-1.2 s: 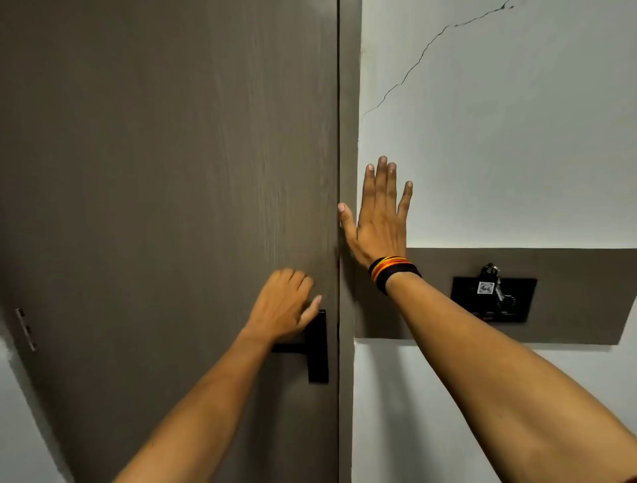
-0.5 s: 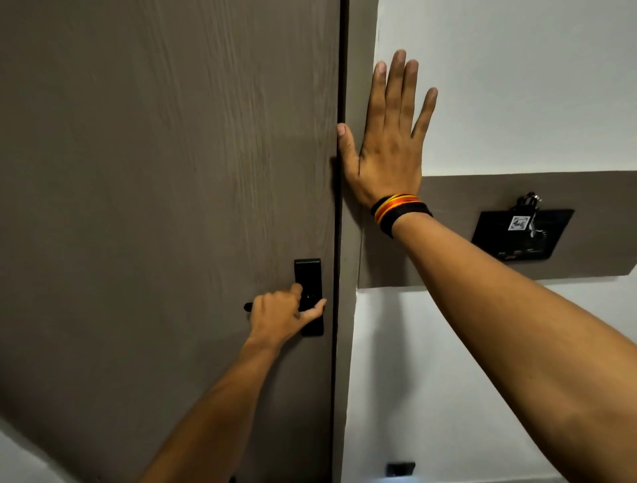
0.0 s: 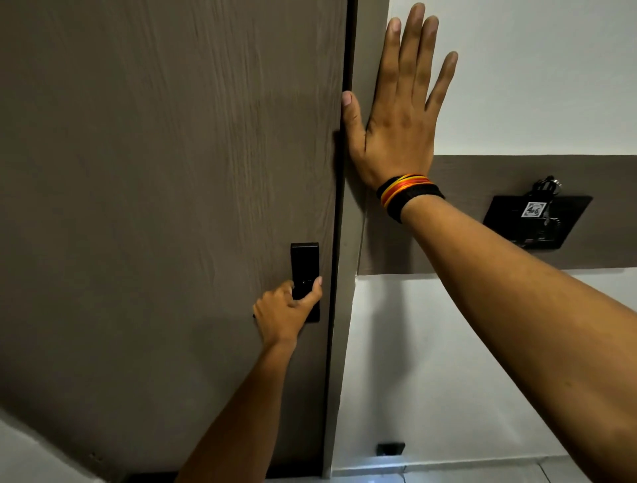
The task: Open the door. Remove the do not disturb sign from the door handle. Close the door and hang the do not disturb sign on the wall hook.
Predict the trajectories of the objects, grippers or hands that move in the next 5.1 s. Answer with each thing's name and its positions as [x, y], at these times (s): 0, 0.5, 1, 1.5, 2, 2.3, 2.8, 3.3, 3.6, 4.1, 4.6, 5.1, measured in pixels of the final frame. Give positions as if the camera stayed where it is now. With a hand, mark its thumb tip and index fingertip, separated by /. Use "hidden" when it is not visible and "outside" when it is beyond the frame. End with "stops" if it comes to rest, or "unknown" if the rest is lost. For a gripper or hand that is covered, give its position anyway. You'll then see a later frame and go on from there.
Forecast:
brown wooden door with black lever handle: [189, 189] [177, 208] [148, 236] [113, 317] [72, 403] [21, 437] outside outside [57, 385] [130, 282] [148, 232] [155, 217]
white do not disturb sign: hidden hidden hidden [322, 439] outside outside outside [193, 445] [309, 343] [457, 202] [458, 187] [457, 183]
left hand: [315, 274]/[297, 297] [312, 296]/[293, 313] [302, 355]/[271, 375] [268, 461]/[216, 475] outside outside outside outside outside [292, 415]/[241, 448] [313, 315]/[275, 342] [316, 292]/[284, 320]
right hand: [356, 80]/[411, 26] [353, 81]/[409, 31] [362, 90]/[396, 33] [314, 377]/[299, 352] outside outside outside [162, 454]/[177, 456] [249, 311]/[275, 319] [422, 132]/[430, 158] [425, 125]/[434, 148] [422, 128]/[430, 150]

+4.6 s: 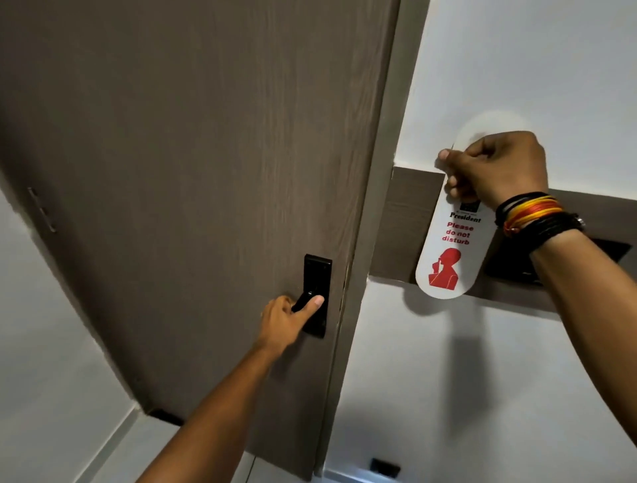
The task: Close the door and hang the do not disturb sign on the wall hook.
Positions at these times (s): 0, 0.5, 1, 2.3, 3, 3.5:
brown wooden door with black lever handle: [204, 199] [213, 190] [222, 185] [169, 164] [169, 164] hidden
white do not disturb sign: [466, 207] [467, 203] [467, 202] [429, 262] outside outside
left hand: [318, 298]/[284, 315] [328, 281]/[298, 300] [331, 273]/[301, 293] [384, 271]/[393, 284] [612, 376]/[607, 385] outside
right hand: [443, 146]/[451, 169] [441, 149]/[448, 169] [440, 151]/[449, 172] [404, 190]/[418, 218] outside outside

